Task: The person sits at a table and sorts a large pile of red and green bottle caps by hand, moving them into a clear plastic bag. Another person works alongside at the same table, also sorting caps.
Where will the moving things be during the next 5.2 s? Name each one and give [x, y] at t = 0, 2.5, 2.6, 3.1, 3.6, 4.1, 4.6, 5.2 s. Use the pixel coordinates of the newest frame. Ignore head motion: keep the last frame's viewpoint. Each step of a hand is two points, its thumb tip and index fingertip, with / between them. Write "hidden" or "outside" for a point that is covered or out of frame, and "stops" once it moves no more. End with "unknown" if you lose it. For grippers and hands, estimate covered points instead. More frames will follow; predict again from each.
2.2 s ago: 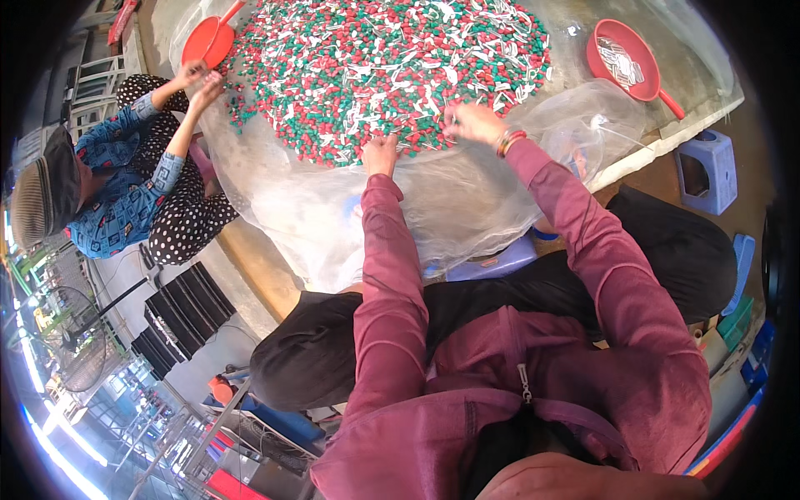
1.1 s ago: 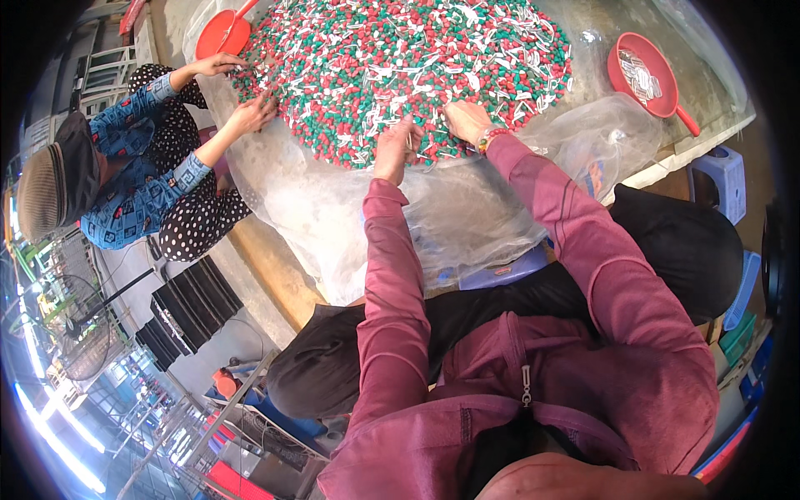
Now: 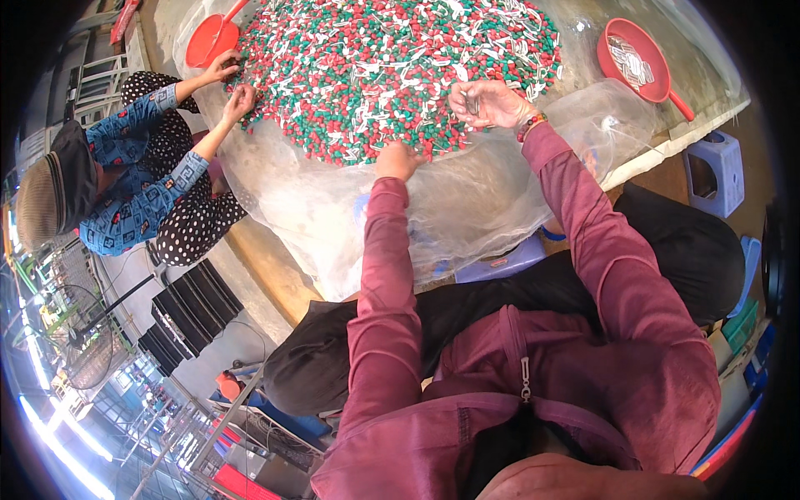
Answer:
handful of small silver metal pieces: [472, 105] [430, 125] [429, 124] [513, 78] [590, 46] hidden hidden hidden
left hand: [424, 157]/[412, 154] [370, 109]/[388, 112] [382, 93]/[401, 102] [397, 96]/[391, 86] [421, 119]/[421, 112] [400, 126]/[395, 112] [425, 122]/[422, 114] [397, 130]/[394, 121]
right hand: [464, 89]/[466, 101] [437, 90]/[419, 102] [435, 90]/[413, 104] [444, 89]/[435, 80] [604, 24]/[595, 23] outside [481, 97]/[479, 69] [447, 92]/[448, 102]

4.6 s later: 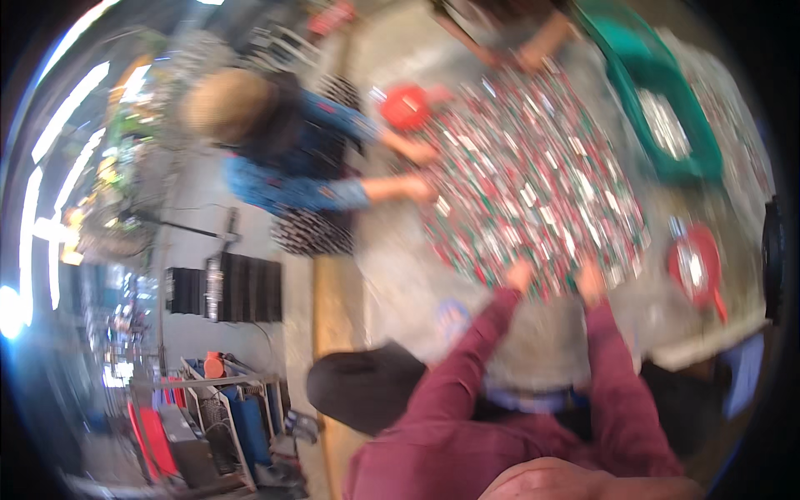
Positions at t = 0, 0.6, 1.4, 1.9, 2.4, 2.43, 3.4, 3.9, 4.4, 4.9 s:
handful of small silver metal pieces: hidden [560, 266] [556, 283] [560, 276] hidden hidden hidden hidden hidden hidden
left hand: [525, 269]/[526, 261] [506, 264]/[506, 256] [516, 258]/[514, 261] [513, 277]/[501, 274] [528, 262]/[527, 256] [533, 260]/[531, 253] [465, 226]/[464, 227] [680, 238]/[676, 213] [522, 296]/[524, 279] [515, 265]/[504, 247]
right hand: [574, 267]/[582, 244] [553, 252]/[551, 261] [548, 288]/[556, 288] [555, 262]/[551, 261] [542, 244]/[524, 248] [542, 243]/[526, 243] [560, 259]/[551, 247] [551, 265]/[546, 256] [593, 257]/[590, 254] [558, 271]/[568, 263]

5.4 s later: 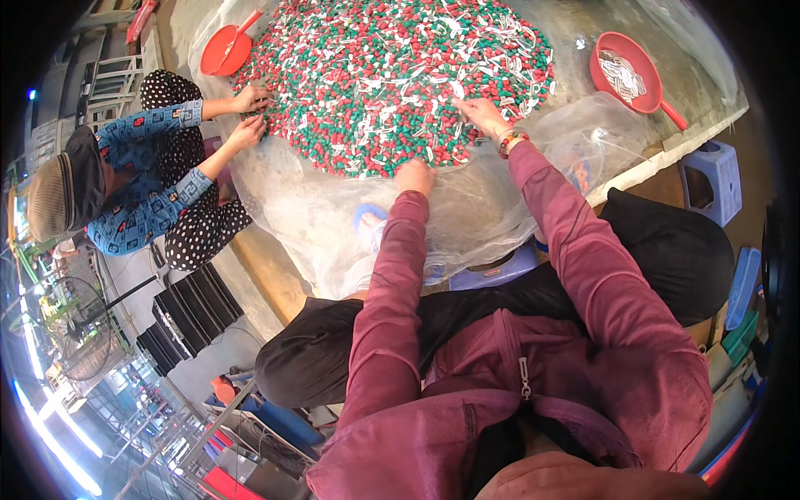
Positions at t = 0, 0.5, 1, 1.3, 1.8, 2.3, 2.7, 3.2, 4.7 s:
handful of small silver metal pieces: hidden hidden [477, 98] [479, 105] [484, 115] [488, 125] [491, 126] [495, 129] [479, 114]
left hand: [430, 166]/[420, 166] [430, 142]/[420, 144] [407, 139]/[412, 148] [434, 155]/[421, 156] [435, 150]/[431, 151] [419, 110]/[426, 113] [465, 134]/[454, 130] [385, 132]/[391, 133] [318, 179]/[305, 179]
right hand: [451, 109]/[462, 117] [455, 130]/[462, 127] [464, 79]/[457, 95] [449, 142]/[460, 139] [463, 130]/[469, 134] [467, 115]/[484, 115] [485, 142]/[487, 135] [486, 112]/[480, 116] [471, 88]/[475, 108]

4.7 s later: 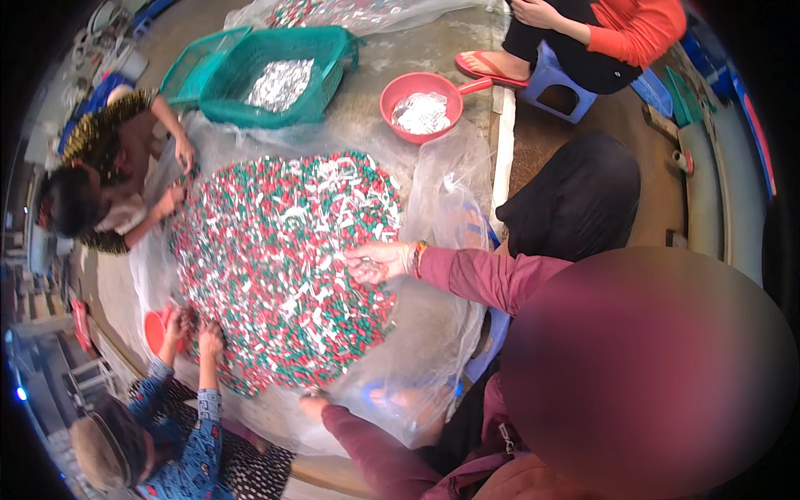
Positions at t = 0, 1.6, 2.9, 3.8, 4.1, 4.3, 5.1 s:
handful of small silver metal pieces: [368, 265] [376, 233] hidden [349, 310] [355, 284] [359, 279] [356, 266]
left hand: [318, 390]/[309, 396] [386, 224]/[367, 207] [361, 300]/[350, 292] [336, 318]/[331, 310] [345, 324]/[337, 318] [375, 302]/[367, 302] [371, 304]/[359, 312]
right hand: [345, 253]/[361, 264] [361, 236]/[354, 223] [356, 263]/[325, 240] [331, 304]/[337, 310] [341, 279]/[343, 284] [347, 272]/[346, 277] [342, 238]/[330, 265]

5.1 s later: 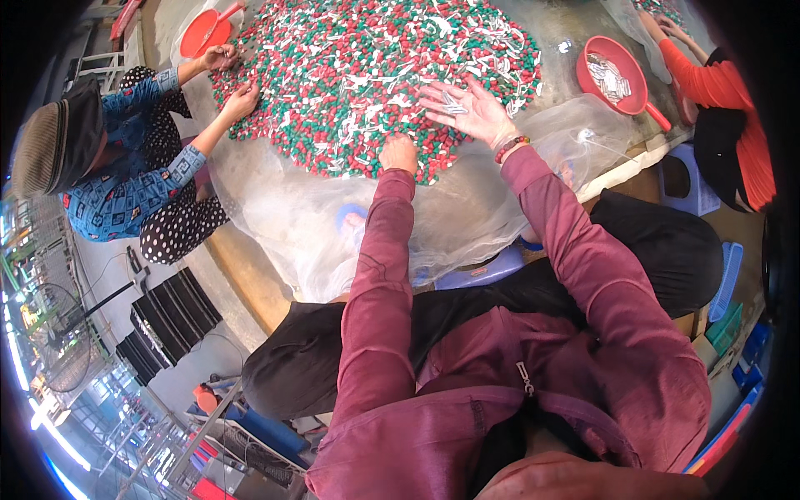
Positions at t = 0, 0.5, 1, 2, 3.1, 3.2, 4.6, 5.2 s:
handful of small silver metal pieces: [452, 105] [492, 89] [491, 89] [487, 89] [453, 128] [455, 126] [473, 86] hidden
handful of small silver metal pieces: hidden [360, 144] hidden hidden hidden hidden hidden [317, 148]
left hand: [419, 149]/[403, 145] [349, 133]/[364, 132] [413, 146]/[395, 150] [414, 162]/[403, 161] [406, 166]/[401, 168] [407, 167]/[402, 168] [404, 158]/[396, 158] [299, 144]/[315, 132]
right hand: [467, 75]/[432, 83] [480, 70]/[479, 80] [476, 115]/[480, 103] [472, 66]/[456, 69] [440, 115]/[441, 122] [444, 110]/[446, 117] [469, 64]/[449, 59] [425, 160]/[427, 160]

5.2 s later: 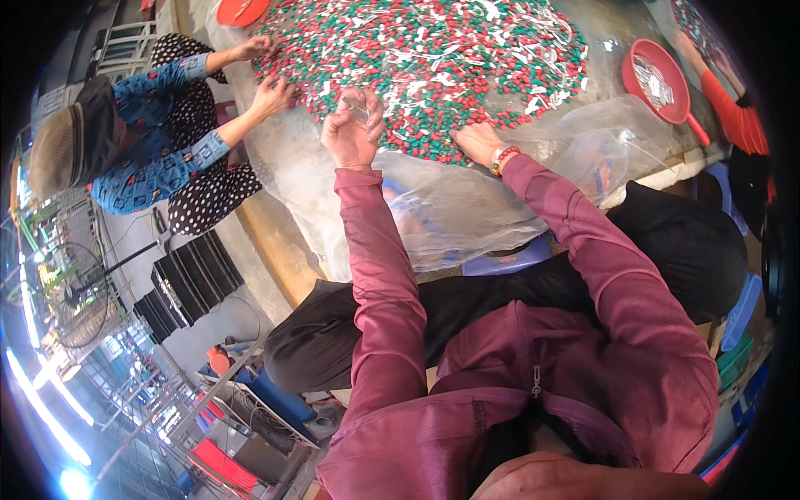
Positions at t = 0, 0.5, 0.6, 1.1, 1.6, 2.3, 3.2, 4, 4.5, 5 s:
handful of small silver metal pieces: [358, 119] hidden hidden hidden hidden [360, 150] [385, 125] [378, 143] hidden hidden
left hand: [339, 113]/[356, 103] [384, 148]/[379, 149] [384, 154]/[381, 153] [386, 143]/[386, 144] [392, 137]/[386, 139] [348, 137]/[359, 142] [380, 107]/[387, 107] [376, 129]/[378, 125] [377, 135]/[364, 142] [402, 131]/[398, 136]
right hand: [465, 141]/[467, 142] [478, 139]/[475, 135] [484, 125]/[481, 119] [489, 120]/[490, 118] [470, 87]/[471, 90] [449, 85]/[451, 83] [470, 74]/[454, 73] [481, 120]/[484, 116] [476, 85]/[465, 83] [423, 114]/[419, 107]

